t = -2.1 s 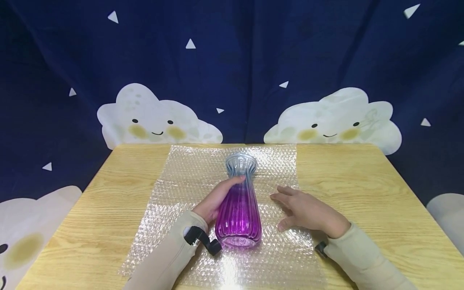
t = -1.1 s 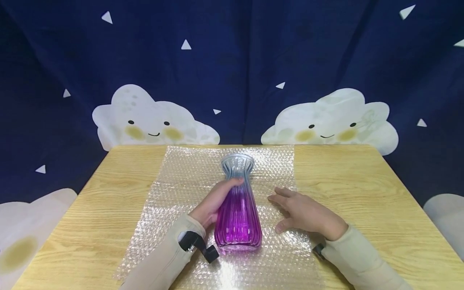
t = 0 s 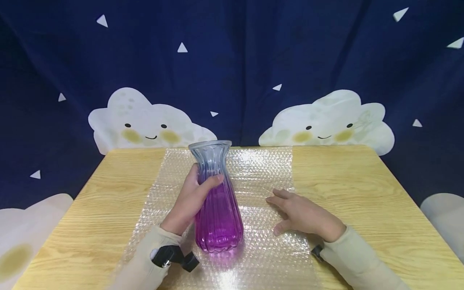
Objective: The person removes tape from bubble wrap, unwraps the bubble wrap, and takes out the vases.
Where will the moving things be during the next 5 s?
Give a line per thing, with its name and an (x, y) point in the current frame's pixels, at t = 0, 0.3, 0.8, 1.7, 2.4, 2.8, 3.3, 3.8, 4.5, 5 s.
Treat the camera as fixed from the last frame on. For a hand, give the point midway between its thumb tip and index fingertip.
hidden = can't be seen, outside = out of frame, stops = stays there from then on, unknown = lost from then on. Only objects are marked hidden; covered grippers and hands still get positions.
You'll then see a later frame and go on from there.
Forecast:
purple and blue ribbed glass vase: (216, 200) (200, 192) (183, 190) (148, 176) (127, 171) (123, 167) (118, 170) stops
left hand: (219, 169) (202, 163) (184, 165) (151, 157) (127, 152) (122, 151) (117, 155) (116, 155) (113, 161) (112, 160)

